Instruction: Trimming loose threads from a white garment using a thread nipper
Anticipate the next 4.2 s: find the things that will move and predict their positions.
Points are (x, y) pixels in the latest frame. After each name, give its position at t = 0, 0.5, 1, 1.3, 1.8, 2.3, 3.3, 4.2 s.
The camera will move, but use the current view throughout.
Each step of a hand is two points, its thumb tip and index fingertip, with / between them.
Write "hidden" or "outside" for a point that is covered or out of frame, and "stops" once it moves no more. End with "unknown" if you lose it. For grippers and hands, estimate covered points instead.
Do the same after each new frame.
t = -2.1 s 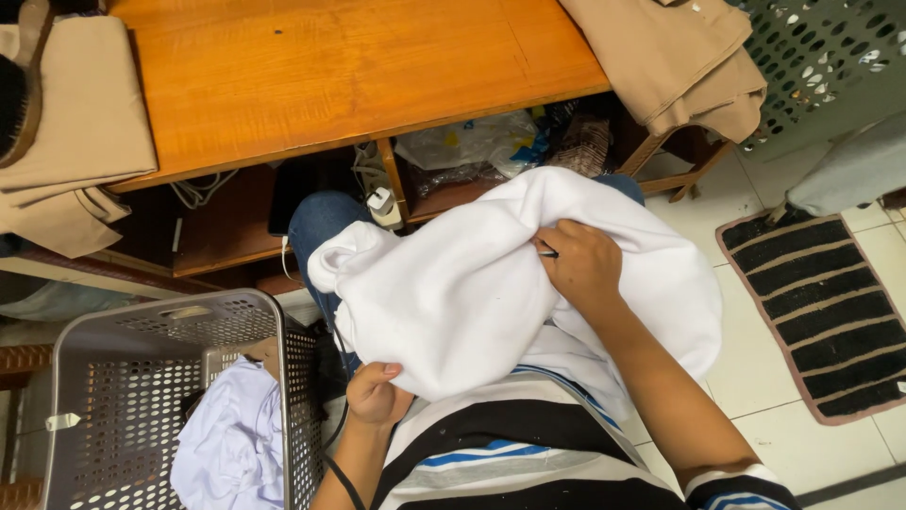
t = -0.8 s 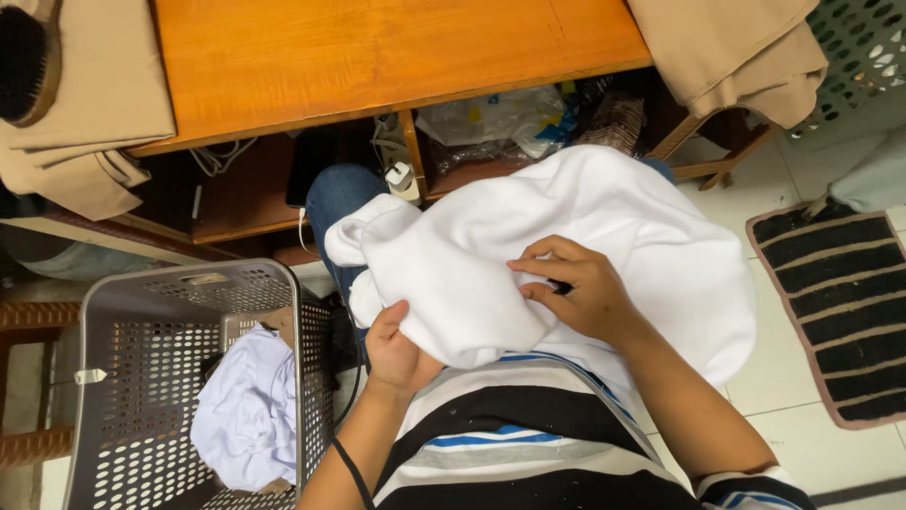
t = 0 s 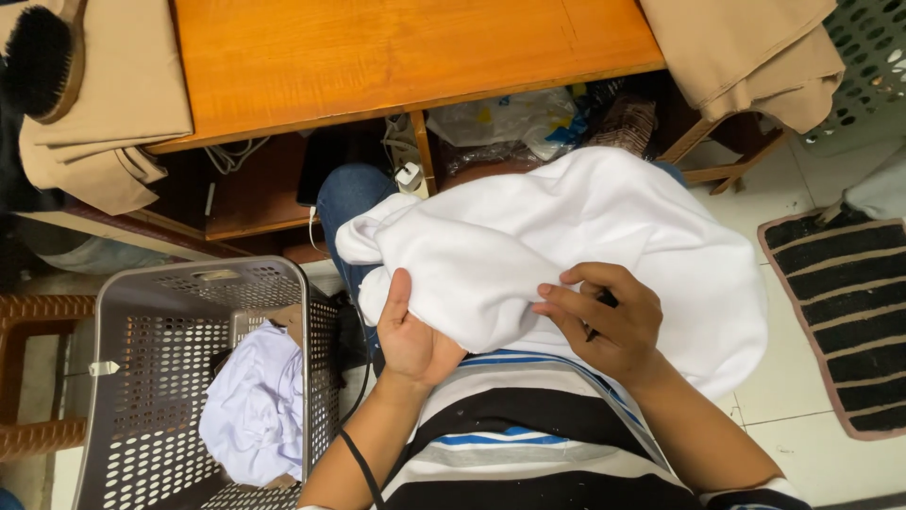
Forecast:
white garment: (559, 252) (553, 250) (555, 254) (564, 251) (575, 253) stops
black thread nipper: (600, 306) (594, 306) (637, 320) (615, 338) (583, 319) (585, 315) (581, 316) (576, 336)
left hand: (398, 271)/(450, 237) (500, 354)/(481, 274) (506, 327)/(507, 278) (508, 333)/(509, 285) (520, 349)/(516, 296) stops
right hand: (548, 293)/(543, 287) (564, 283)/(558, 289) (652, 320)/(635, 298) (584, 333)/(599, 311) (581, 328)/(594, 316) (587, 325)/(596, 319) (582, 325)/(592, 315) (577, 338)/(587, 336)

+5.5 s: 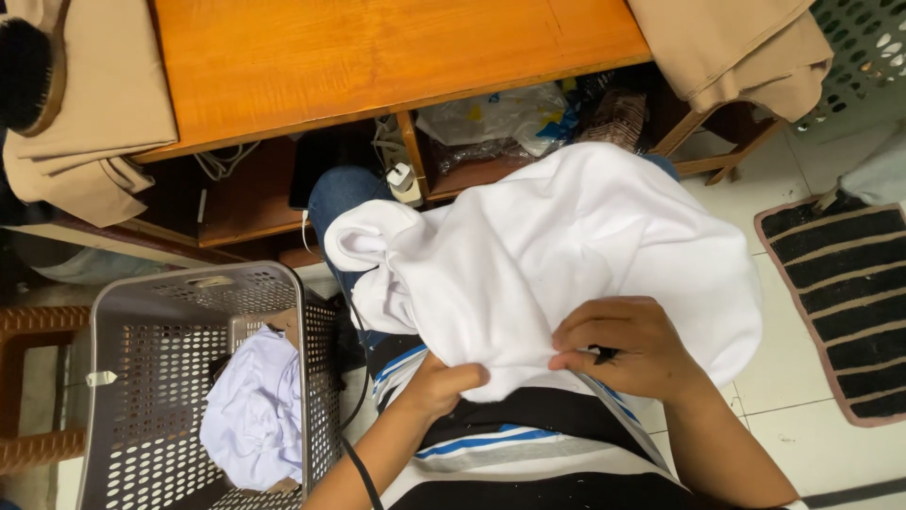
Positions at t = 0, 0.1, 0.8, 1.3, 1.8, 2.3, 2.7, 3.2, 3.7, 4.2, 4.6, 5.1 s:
black thread nipper: (602, 353) (602, 362) (669, 274) (595, 314) (605, 307) (623, 347) (601, 380) (615, 369) (584, 334) (565, 354) stops
left hand: (487, 376)/(495, 325) (473, 377)/(490, 325) (473, 343)/(482, 285) (498, 321)/(498, 266) (513, 333)/(503, 287) (521, 350)/(509, 360) (529, 360)/(538, 348) (499, 334)/(489, 325) (518, 331)/(505, 291) (519, 340)/(505, 301) stops
right hand: (546, 358)/(565, 355) (547, 366)/(565, 365) (631, 247)/(620, 271) (549, 290)/(547, 296) (574, 284)/(572, 300) (583, 330)/(588, 314) (549, 348)/(555, 343) (576, 343)/(572, 345) (573, 349)/(563, 311) (548, 362)/(542, 338) (539, 360)/(544, 345) (538, 350)/(547, 351)

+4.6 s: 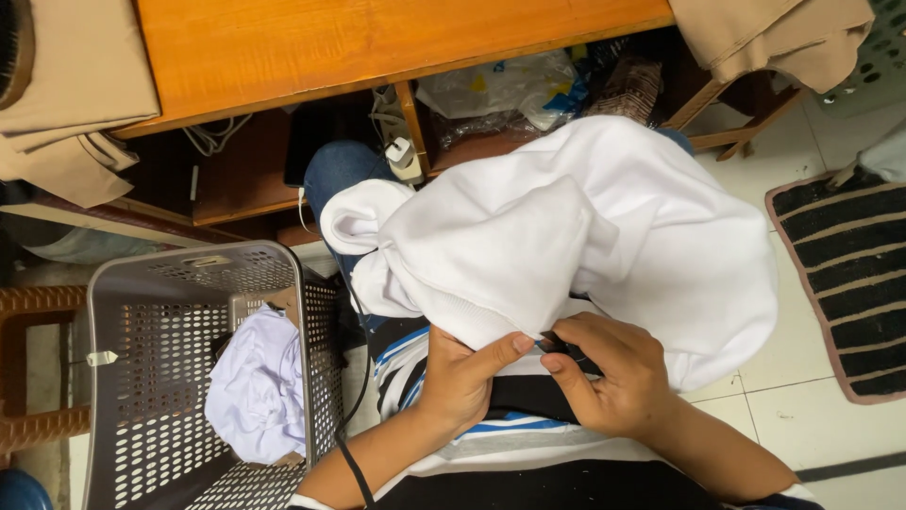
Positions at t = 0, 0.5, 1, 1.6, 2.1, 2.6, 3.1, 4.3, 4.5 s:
black thread nipper: (569, 351) (571, 349) (572, 349) (578, 351) (577, 342) (619, 318) (587, 315) (625, 364) (619, 359)
left hand: (530, 337)/(515, 290) (532, 337)/(517, 295) (530, 337)/(517, 302) (525, 336)/(512, 300) (528, 330)/(514, 297) (512, 315)/(500, 304) (523, 320)/(505, 306) (481, 350)/(507, 296) (493, 368)/(502, 309)
right hand: (549, 357)/(555, 339) (549, 347)/(558, 346) (546, 343)/(550, 345) (555, 346)/(551, 352) (541, 322)/(537, 310) (593, 313)/(582, 321) (561, 299)/(553, 310) (586, 375)/(573, 345) (576, 367)/(570, 340)

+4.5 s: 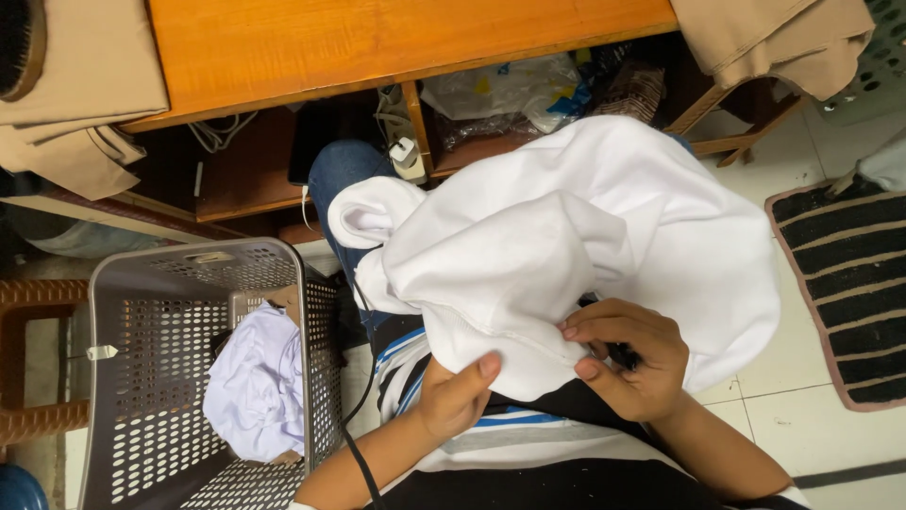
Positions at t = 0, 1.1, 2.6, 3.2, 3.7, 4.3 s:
black thread nipper: (620, 354) (595, 337) (580, 320) (592, 311) (569, 318) (573, 312)
left hand: (496, 362)/(505, 305) (545, 351)/(542, 306) (442, 284)/(499, 269) (435, 282)/(492, 267) (519, 335)/(497, 336) (510, 309)/(484, 334)
right hand: (578, 361)/(572, 335) (563, 330)/(562, 331) (550, 299)/(537, 302) (545, 288)/(548, 295) (537, 296)/(536, 306) (586, 320)/(561, 296)

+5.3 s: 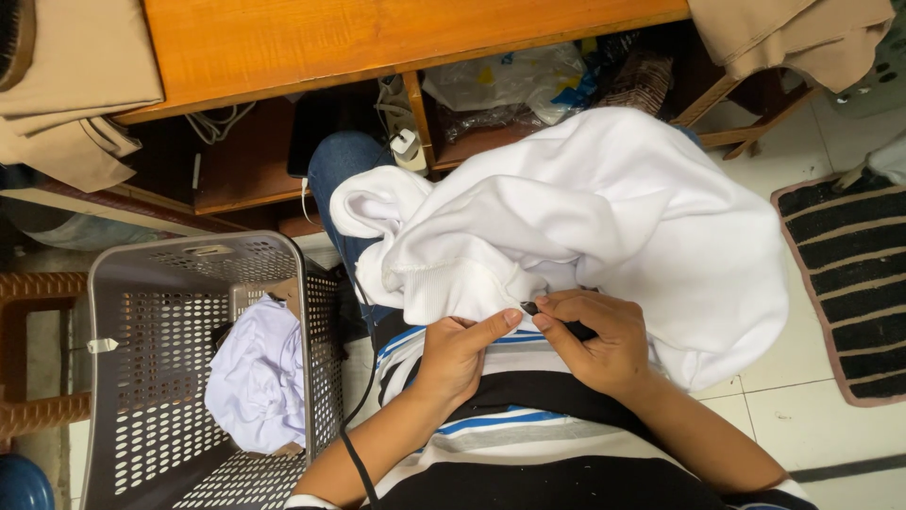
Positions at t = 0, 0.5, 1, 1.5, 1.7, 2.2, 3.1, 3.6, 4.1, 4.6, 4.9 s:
black thread nipper: (563, 322) (565, 323) (569, 324) (569, 323) (570, 324) (572, 310) (577, 301) (627, 338) (612, 333) (606, 334) (583, 323)
left hand: (527, 314)/(512, 325) (530, 313)/(513, 327) (528, 315)/(505, 336) (522, 320)/(494, 344) (522, 319)/(491, 344) (533, 300)/(509, 327) (469, 267)/(484, 253) (454, 276)/(474, 246) (534, 350)/(518, 282) (540, 349)/(520, 303) (534, 343)/(511, 296)
right hand: (537, 315)/(543, 320) (539, 317)/(544, 319) (543, 317)/(547, 323) (543, 317)/(547, 323) (542, 315)/(546, 321) (525, 309)/(528, 286) (527, 303)/(537, 278) (574, 338)/(581, 341) (556, 327)/(555, 320) (555, 334)/(553, 325) (548, 323)/(532, 315)

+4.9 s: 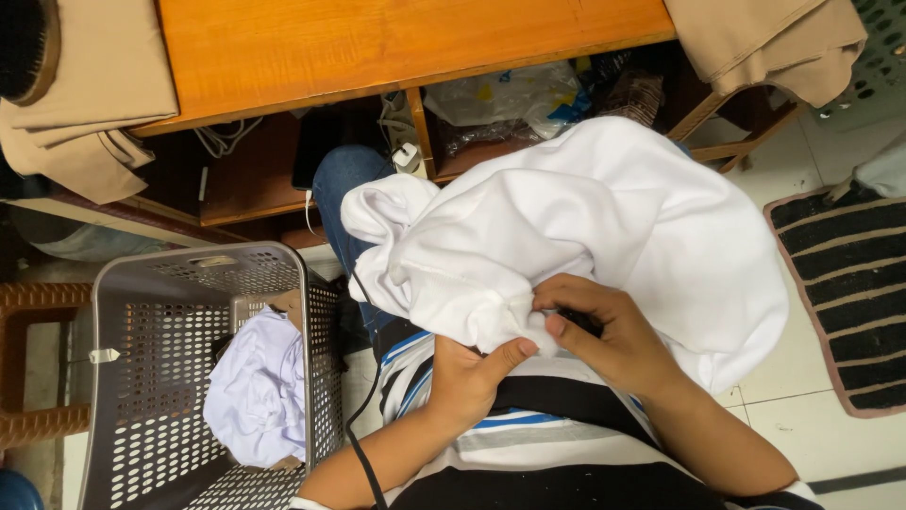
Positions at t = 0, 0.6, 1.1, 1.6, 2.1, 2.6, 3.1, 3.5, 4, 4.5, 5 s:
black thread nipper: (580, 320) (599, 308) (624, 322) (606, 360) (597, 356) (580, 360) (573, 357) (562, 353) (577, 357) stops
left hand: (533, 341)/(511, 297) (544, 352)/(535, 308) (510, 318)/(512, 276) (534, 346)/(509, 279) (536, 339)/(512, 272) (538, 348)/(522, 290) stops
right hand: (547, 320)/(531, 314) (564, 306)/(563, 311) (600, 325)/(584, 301) (549, 333)/(568, 333) (590, 362)/(584, 337) (561, 361)/(566, 351) (557, 357)/(563, 350) (558, 354)/(565, 353) (557, 356)/(566, 355) (555, 355)/(565, 354) (556, 355)/(567, 348)

